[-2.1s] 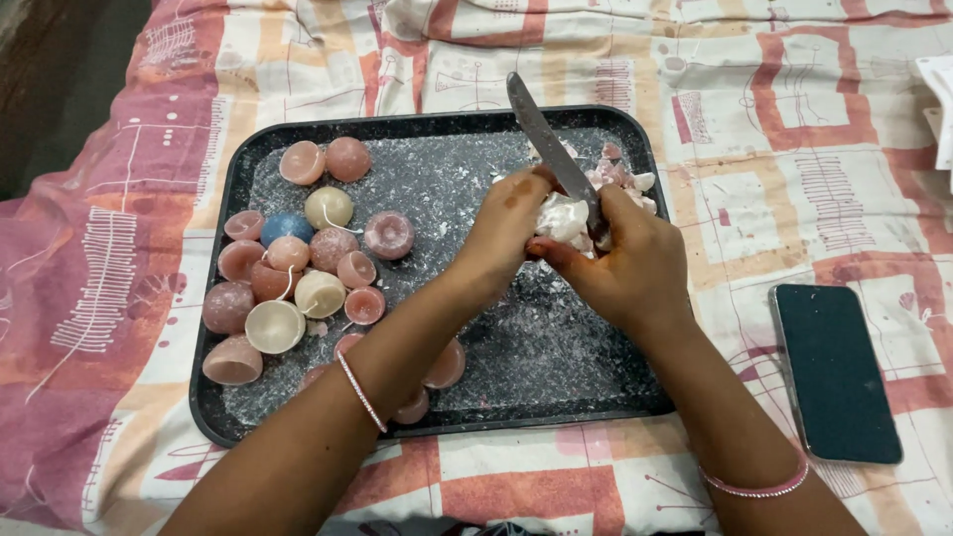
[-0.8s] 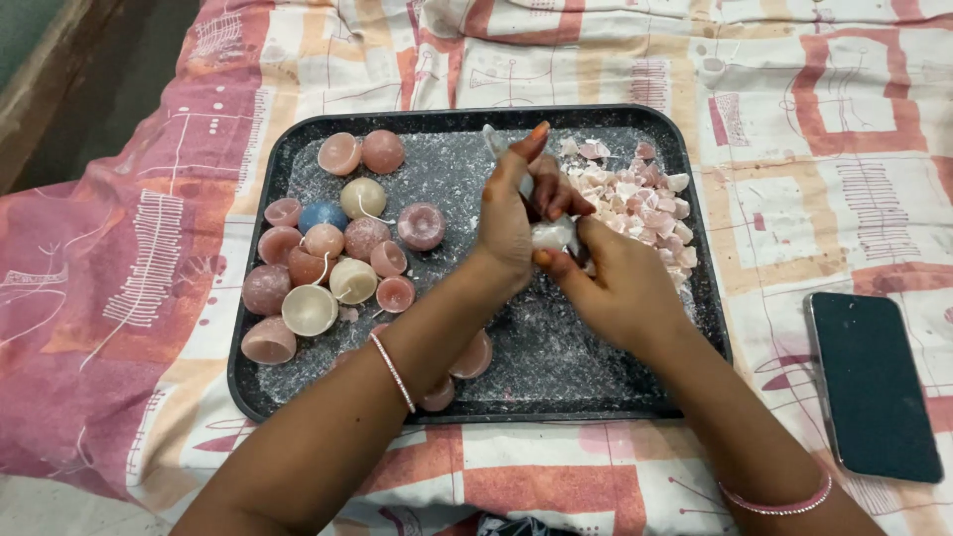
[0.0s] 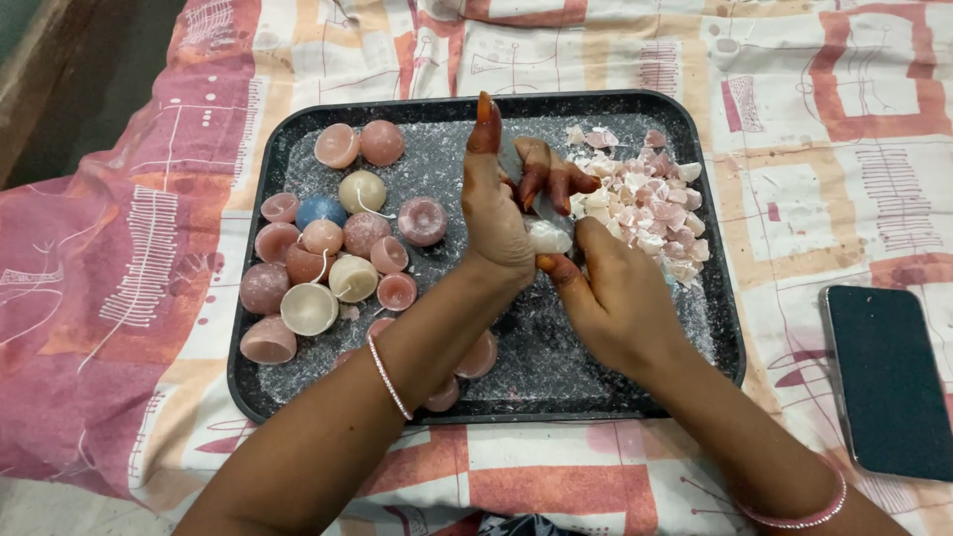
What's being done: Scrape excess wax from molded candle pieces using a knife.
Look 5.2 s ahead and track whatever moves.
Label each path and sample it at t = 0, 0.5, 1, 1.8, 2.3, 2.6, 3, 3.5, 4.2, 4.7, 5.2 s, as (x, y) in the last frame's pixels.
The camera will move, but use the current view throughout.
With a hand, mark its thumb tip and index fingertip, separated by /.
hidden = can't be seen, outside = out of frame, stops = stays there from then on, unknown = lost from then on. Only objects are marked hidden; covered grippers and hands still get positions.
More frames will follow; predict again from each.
knife with pale handle: (558, 220) (562, 225) (626, 226) (588, 240) (644, 207) (645, 204) (604, 232) (562, 275) (549, 274) (546, 276) (538, 276)
white wax candle piece: (546, 237) (568, 212) (535, 195) (478, 165) (531, 190) (549, 276) (539, 259) (524, 236) (524, 247) stops
left hand: (467, 110)/(512, 192) (518, 114)/(561, 172) (558, 98)/(567, 156) (487, 186)/(476, 141) (530, 208)/(524, 161) (543, 253)/(544, 235) (535, 264)/(540, 227) (511, 234)/(511, 217) (594, 113)/(526, 126) (608, 137)/(525, 135) (602, 143)/(527, 142)
right hand: (545, 255)/(578, 267) (595, 220)/(568, 268) (653, 183)/(623, 257) (605, 262)/(602, 257) (656, 225)/(651, 222) (656, 221)/(653, 215) (605, 266)/(604, 230) (564, 301)/(579, 286) (550, 311)/(571, 309) (553, 310)/(569, 312) (550, 324)/(562, 314)

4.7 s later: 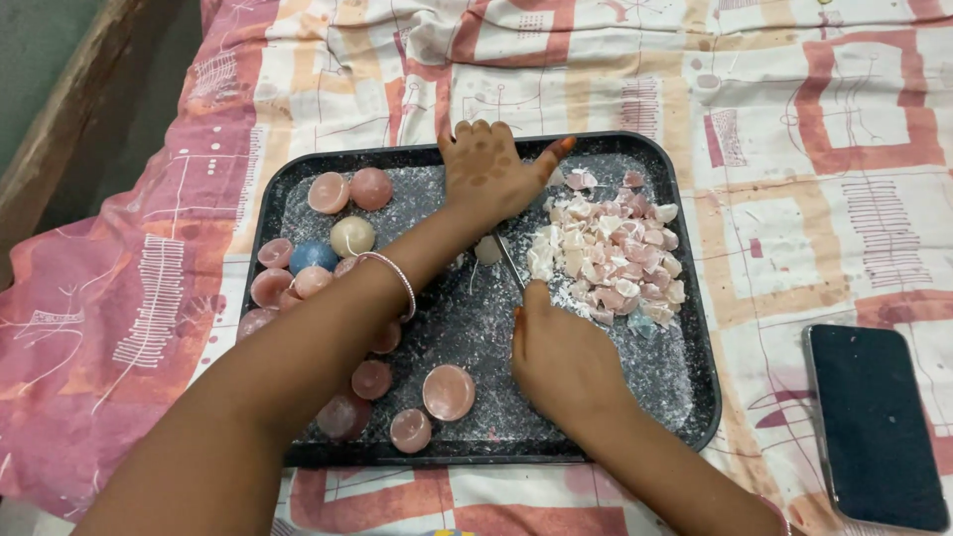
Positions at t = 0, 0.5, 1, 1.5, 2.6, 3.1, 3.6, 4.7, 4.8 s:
knife with pale handle: (518, 280) (511, 280) (509, 281) (524, 272) (513, 280) (511, 283) (505, 282) (512, 261) (515, 261)
left hand: (573, 144)/(501, 144) (568, 149)/(503, 151) (563, 155)/(505, 152) (455, 260)/(465, 225) (486, 175)/(478, 166) (574, 155)/(507, 149) (569, 147)/(509, 169) (573, 145)/(525, 158) (549, 117)/(528, 148)
right hand: (521, 313)/(539, 314) (520, 327)/(533, 316) (512, 314)/(529, 315) (521, 300)/(543, 298) (512, 312)/(534, 312) (511, 317)/(531, 316) (507, 323)/(526, 316) (519, 302)/(535, 297) (518, 298)/(538, 292)

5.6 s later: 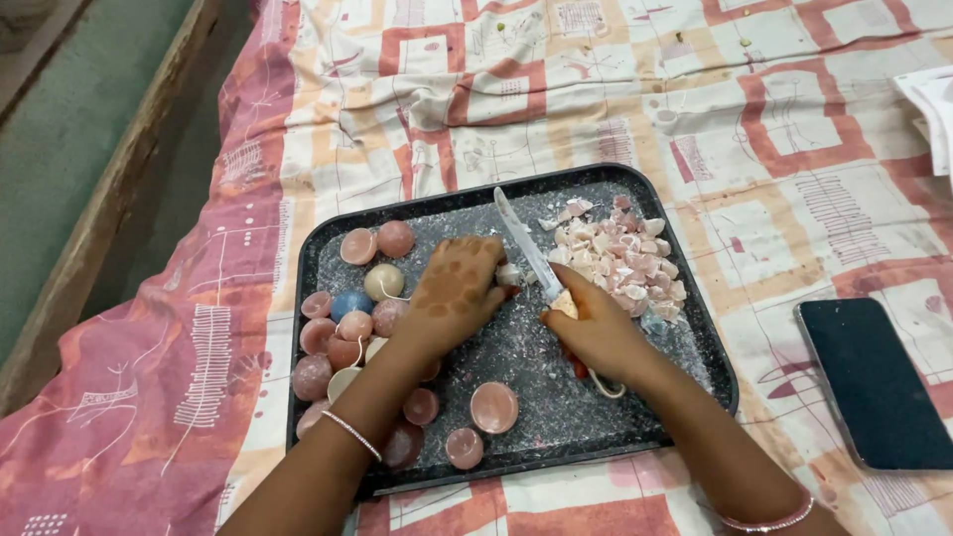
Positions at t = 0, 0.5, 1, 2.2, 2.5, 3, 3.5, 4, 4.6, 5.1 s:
knife with pale handle: (548, 283) (551, 264) (534, 269) (541, 269) (536, 266) (535, 268) (537, 268) (537, 267) (532, 267) (521, 293)
white wax candle piece: (509, 274) (503, 278) (496, 267) (495, 270) (501, 262) (499, 268) (496, 279) (481, 279) (487, 269) (481, 267)
left hand: (510, 289)/(501, 256) (507, 295)/(499, 268) (500, 279)/(492, 259) (493, 289)/(487, 259) (512, 271)/(495, 261) (505, 278)/(486, 256) (498, 268)/(493, 257) (488, 296)/(478, 265) (487, 279)/(501, 257) (476, 272)/(473, 257)
right hand: (545, 318)/(544, 270) (557, 301)/(558, 264) (541, 302)/(544, 269) (544, 293)/(546, 268) (542, 292)/(542, 268) (537, 293)/(540, 266) (539, 292)/(544, 265) (538, 291)/(543, 266) (535, 291)/(538, 266) (527, 312)/(536, 292)

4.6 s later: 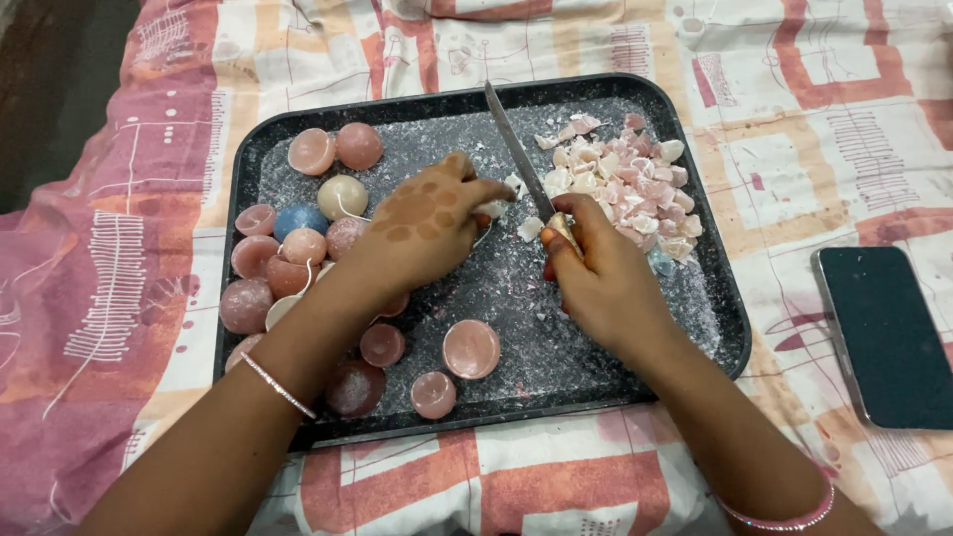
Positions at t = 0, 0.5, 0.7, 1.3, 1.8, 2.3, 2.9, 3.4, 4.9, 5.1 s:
knife with pale handle: (545, 207) (528, 237) (533, 229) (533, 227) (529, 226) (544, 219) (543, 239) (540, 232) (529, 248) (525, 254)
left hand: (489, 218)/(507, 194) (477, 209)/(474, 191) (480, 214)/(485, 192) (488, 214)/(478, 197) (488, 222)/(471, 210) (501, 221)/(492, 189) (497, 228)/(492, 204) (486, 209)/(470, 197) (477, 217)/(460, 196) (486, 226)/(464, 215)
right hand: (547, 235)/(550, 207) (534, 258)/(544, 238) (542, 253)/(549, 239) (538, 251)/(547, 240) (532, 247)/(544, 242) (546, 242)/(557, 241) (542, 260)/(560, 244) (538, 252)/(553, 242) (524, 265)/(542, 253) (521, 273)/(539, 263)

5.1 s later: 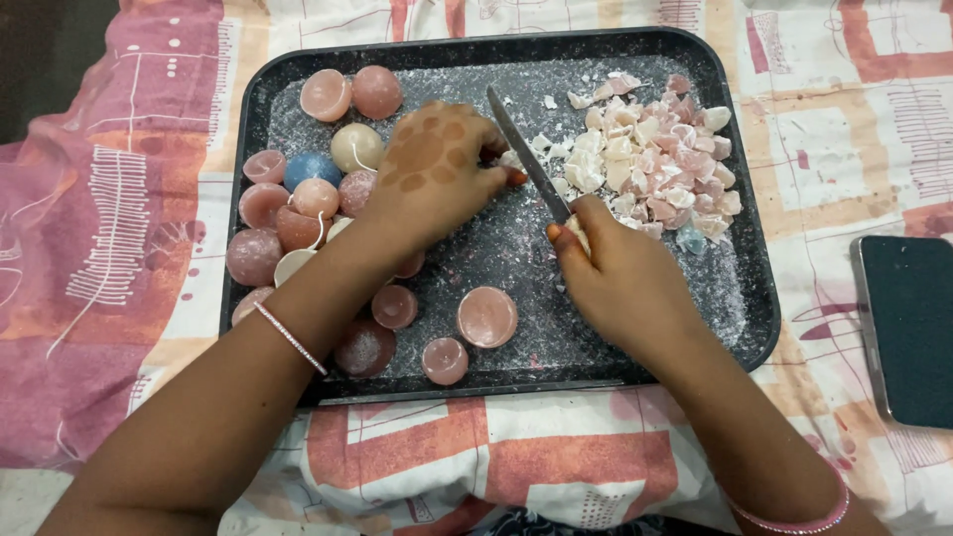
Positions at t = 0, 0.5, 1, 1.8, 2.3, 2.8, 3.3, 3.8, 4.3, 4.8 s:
knife with pale handle: (558, 208) (548, 207) (548, 214) (539, 211) (562, 209) (571, 202) (582, 197) (691, 163) (733, 142) (608, 295)
left hand: (517, 176)/(493, 162) (533, 92)/(501, 90) (611, 46)/(535, 38) (625, 72)/(541, 49) outside (541, 172)/(525, 143) (500, 130)/(496, 125) (509, 131)/(508, 98) (595, 218)/(602, 182) (569, 117)/(579, 105)
right hand: (553, 229)/(572, 220) (548, 240)/(574, 235) (553, 248)/(577, 246) (545, 242)/(562, 246) (561, 230)/(581, 233) (570, 227)/(587, 230) (569, 216)/(590, 239) (676, 189)/(687, 196) (707, 160)/(698, 180) (631, 336)/(625, 282)

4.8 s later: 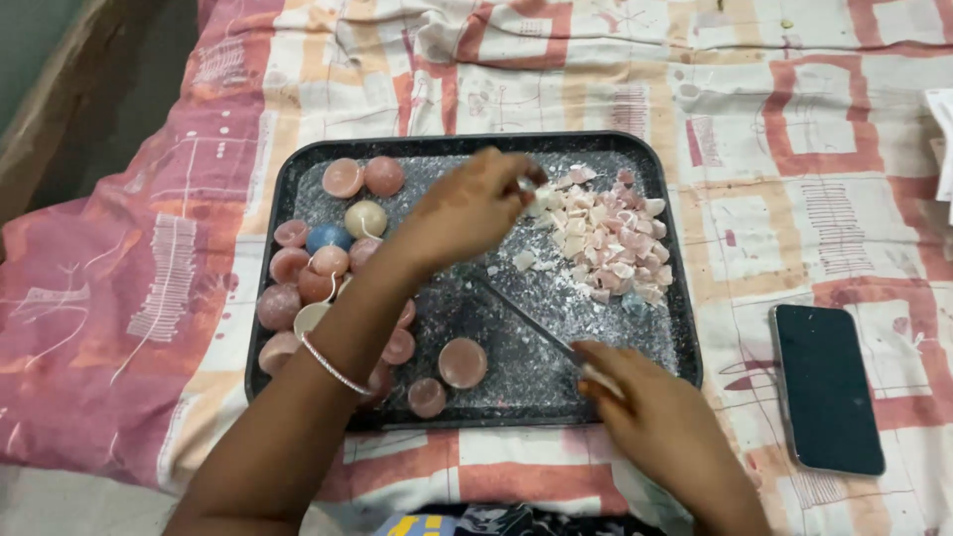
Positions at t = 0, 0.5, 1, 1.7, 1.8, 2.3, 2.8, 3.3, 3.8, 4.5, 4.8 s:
knife with pale handle: (566, 350) (648, 337) (611, 319) (526, 275) (531, 283) (529, 287) stops
white wax candle piece: hidden (505, 234) (512, 273) (496, 245) (500, 241) (496, 233) (499, 241) stops
left hand: (527, 207)/(537, 195) (500, 228)/(505, 219) (522, 297)/(511, 261) (495, 260)/(490, 235) (497, 258)/(490, 239) (490, 249)/(488, 241) (500, 217)/(487, 195) (588, 159)/(528, 144) (593, 155)/(528, 151) (597, 164)/(530, 170) (601, 166)/(532, 168)
right hand: (583, 386)/(581, 338) (664, 373)/(670, 335) (611, 357)/(625, 317) (527, 335)/(536, 275) (530, 331)/(546, 271) (525, 322)/(545, 304) (524, 323)/(546, 316) (527, 323)/(546, 324) (527, 325)/(546, 323) (527, 325)/(546, 328) (526, 321)/(544, 318)

